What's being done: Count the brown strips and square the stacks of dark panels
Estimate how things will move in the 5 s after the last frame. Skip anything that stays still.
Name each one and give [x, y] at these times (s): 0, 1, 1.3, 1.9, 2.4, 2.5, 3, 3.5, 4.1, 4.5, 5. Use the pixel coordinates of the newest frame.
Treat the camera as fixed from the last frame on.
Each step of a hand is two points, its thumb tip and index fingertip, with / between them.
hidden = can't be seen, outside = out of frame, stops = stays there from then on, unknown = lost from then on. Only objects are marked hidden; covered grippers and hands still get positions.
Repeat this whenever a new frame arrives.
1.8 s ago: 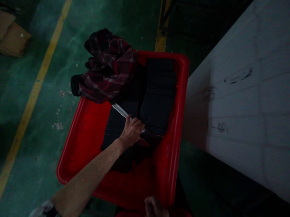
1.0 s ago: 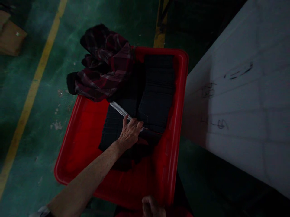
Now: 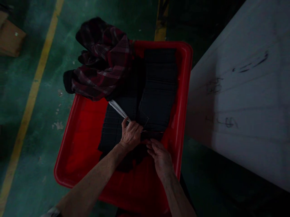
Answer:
left hand: [141, 130]/[142, 130] [142, 131]/[144, 131] [141, 133]/[145, 132] [145, 137]/[147, 132] [143, 139]/[146, 132] stops
right hand: [152, 143]/[151, 139] [158, 130]/[157, 131] [158, 129]/[156, 131] [157, 129]/[155, 132] [156, 129]/[154, 132] [156, 130]/[154, 133] [154, 134]/[156, 124] [159, 137]/[160, 130] [156, 128]/[157, 121] [153, 126]/[156, 121] [152, 126]/[153, 120]

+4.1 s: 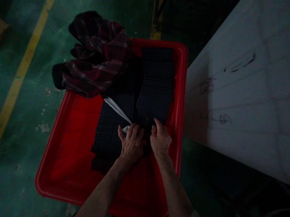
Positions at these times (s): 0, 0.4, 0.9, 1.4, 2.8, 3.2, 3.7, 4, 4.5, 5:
left hand: [141, 139]/[144, 130] [140, 138]/[144, 130] [140, 139]/[144, 130] [140, 139]/[144, 130] [139, 140]/[144, 131] [139, 139]/[144, 131] [139, 139]/[144, 132] [141, 138]/[146, 131] [146, 120]/[147, 111] [146, 119]/[148, 112]
right hand: [155, 126]/[155, 119] [151, 125]/[154, 119] [151, 124]/[152, 118] [151, 124]/[152, 119] [151, 127]/[152, 119] [149, 128]/[151, 121] [149, 128]/[150, 126] [150, 128]/[150, 127] stops

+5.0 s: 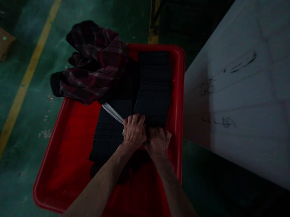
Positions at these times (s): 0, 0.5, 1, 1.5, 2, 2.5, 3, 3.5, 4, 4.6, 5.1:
bunch of dark panels with brown backing: [150, 128] [149, 126] [149, 128] [149, 126] [150, 123] [152, 122] stops
left hand: [144, 124]/[145, 117] [143, 127]/[145, 120] [139, 134]/[146, 124] [143, 128]/[147, 120] [143, 114]/[146, 104] [144, 113]/[146, 105] [144, 113]/[147, 104] [143, 122]/[149, 116] [141, 129]/[148, 116] stops
right hand: [149, 134]/[149, 134] [150, 135]/[150, 126] [151, 135]/[150, 126] [150, 134]/[149, 127] [151, 134]/[149, 127] [151, 133]/[149, 126] [151, 134]/[149, 127] [150, 133]/[149, 127] [151, 132]/[151, 125] [149, 135]/[151, 124] [151, 133]/[151, 130]

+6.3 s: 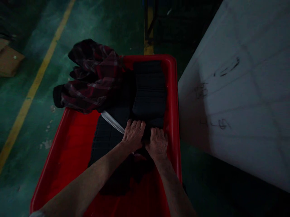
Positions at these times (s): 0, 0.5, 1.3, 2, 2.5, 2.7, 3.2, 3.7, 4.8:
left hand: [142, 137]/[145, 124] [144, 140]/[146, 124] [144, 139]/[143, 130] [143, 135]/[145, 124] [145, 135]/[145, 124] [145, 136]/[145, 126] [144, 135]/[144, 125] [141, 138]/[140, 127] [141, 138]/[141, 131]
right hand: [151, 139]/[151, 132] [152, 139]/[153, 131] [157, 141]/[160, 133] [145, 152]/[143, 145] [135, 148]/[135, 147] [139, 142]/[139, 144] [148, 149]/[149, 147] [153, 145]/[152, 145] [150, 142]/[163, 125]

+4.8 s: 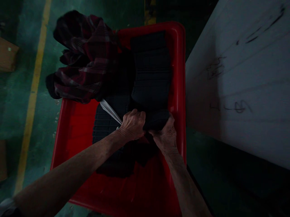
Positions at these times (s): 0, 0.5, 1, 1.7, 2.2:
left hand: [143, 126]/[143, 118] [143, 126]/[143, 116] [143, 129]/[146, 122] [143, 134]/[146, 128] [144, 130]/[152, 118]
right hand: [152, 129]/[166, 111] [153, 127]/[151, 130] [147, 121]/[146, 112] [154, 138]/[155, 126] [153, 139]/[153, 131]

